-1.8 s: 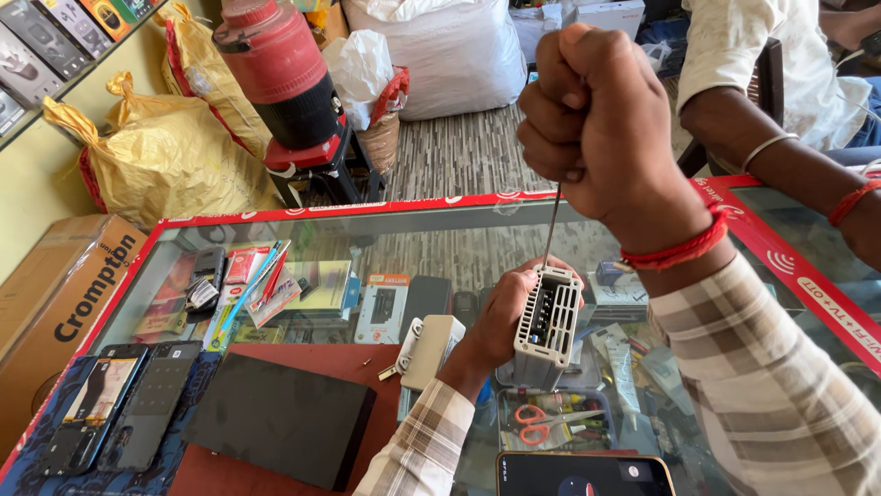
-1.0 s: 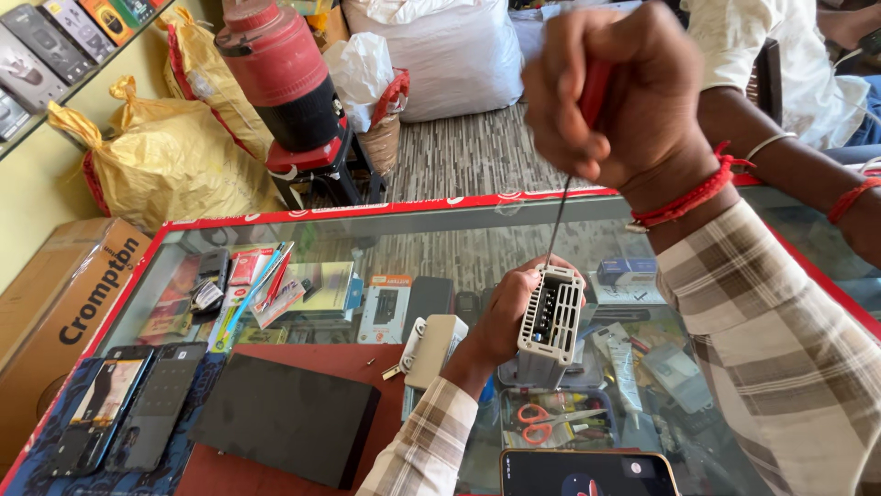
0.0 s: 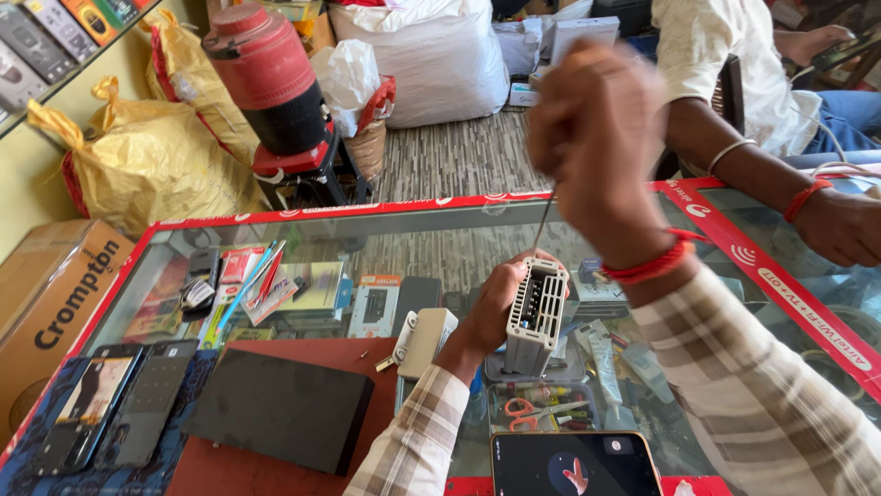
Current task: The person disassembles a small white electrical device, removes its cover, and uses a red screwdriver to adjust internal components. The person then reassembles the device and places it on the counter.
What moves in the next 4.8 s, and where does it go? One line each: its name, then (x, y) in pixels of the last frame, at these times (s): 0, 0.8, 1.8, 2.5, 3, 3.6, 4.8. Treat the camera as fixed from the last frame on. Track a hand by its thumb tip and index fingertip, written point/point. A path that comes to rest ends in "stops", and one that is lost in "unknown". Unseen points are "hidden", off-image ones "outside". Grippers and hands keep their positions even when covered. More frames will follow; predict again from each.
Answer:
red screwdriver: (557, 182) (607, 279) (589, 298) stops
left hand: (523, 266)/(560, 276) (515, 269)/(545, 262) (522, 275)/(543, 269) (526, 275)/(543, 266) (526, 277)/(543, 266) (528, 270)/(544, 266) (530, 265)/(545, 281)
right hand: (578, 59)/(573, 109) (579, 355)/(556, 247) (553, 367)/(542, 234) (560, 361)/(550, 238) (561, 358)/(555, 239) (558, 361)/(548, 232) (559, 373)/(551, 263)

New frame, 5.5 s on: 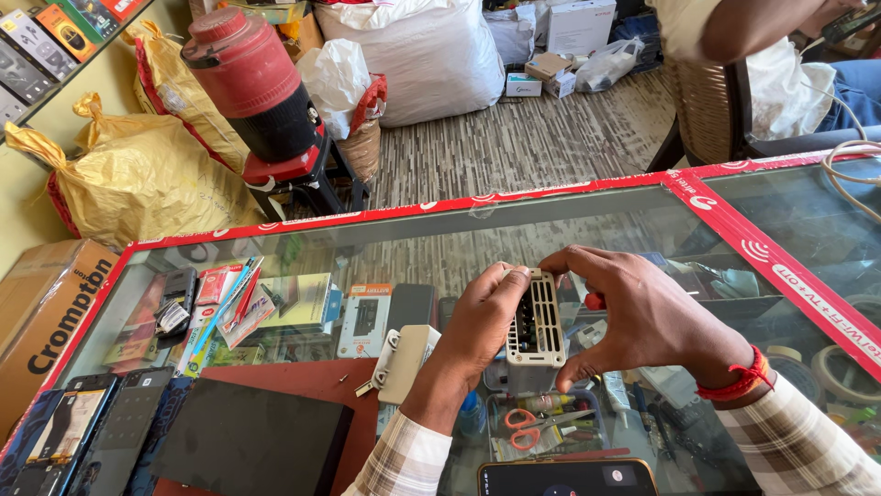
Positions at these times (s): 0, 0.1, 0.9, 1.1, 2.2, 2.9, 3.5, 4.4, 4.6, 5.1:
red screwdriver: (595, 300) (594, 301) (589, 301) (590, 303) (598, 298) (616, 292) (605, 304) (665, 268) (675, 266) (662, 268)
small screw: hidden hidden hidden hidden hidden hidden (523, 266) (462, 220) (411, 249) hidden
left hand: (519, 270)/(540, 283) (518, 271)/(539, 282) (521, 269)/(540, 282) (523, 266)/(538, 283) (527, 262)/(527, 297) (521, 262)/(522, 301) (526, 265)/(539, 291) (463, 225)/(467, 226) (410, 256)/(410, 256) (430, 379)/(390, 332)
right hand: (555, 393)/(537, 267) (554, 390)/(536, 265) (556, 377)/(540, 268) (556, 373)/(538, 269) (559, 395)/(533, 257) (571, 377)/(542, 261) (566, 375)/(549, 269) (605, 294)/(606, 224) (614, 279)/(620, 231) (603, 280)/(612, 246)

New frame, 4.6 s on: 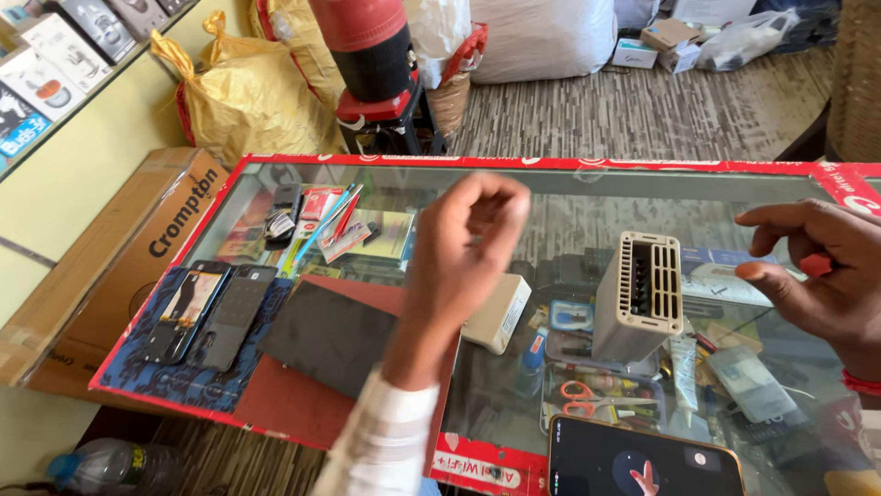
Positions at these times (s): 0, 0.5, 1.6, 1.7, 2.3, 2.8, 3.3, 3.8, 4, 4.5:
red screwdriver: (815, 266) (793, 267) (786, 267) (785, 267) (766, 261) (767, 265) (764, 266) stops
beige plastic cover: (498, 311) (497, 306) (474, 383) (473, 383) (474, 394) stops
left hand: (520, 203)/(517, 205) (504, 332)/(473, 279) (485, 416)/(445, 400) (485, 413)/(446, 398) (426, 305)/(425, 300) (431, 314)/(423, 304) (462, 336)/(442, 323) (422, 290)/(423, 281) (430, 291)/(432, 282) (439, 285)/(440, 284)
right hand: (733, 269)/(751, 218) (715, 269)/(733, 234) (705, 269)/(724, 234) (708, 266)/(726, 237) (699, 254)/(711, 244) (697, 257)/(709, 246) (695, 261)/(708, 249) stops

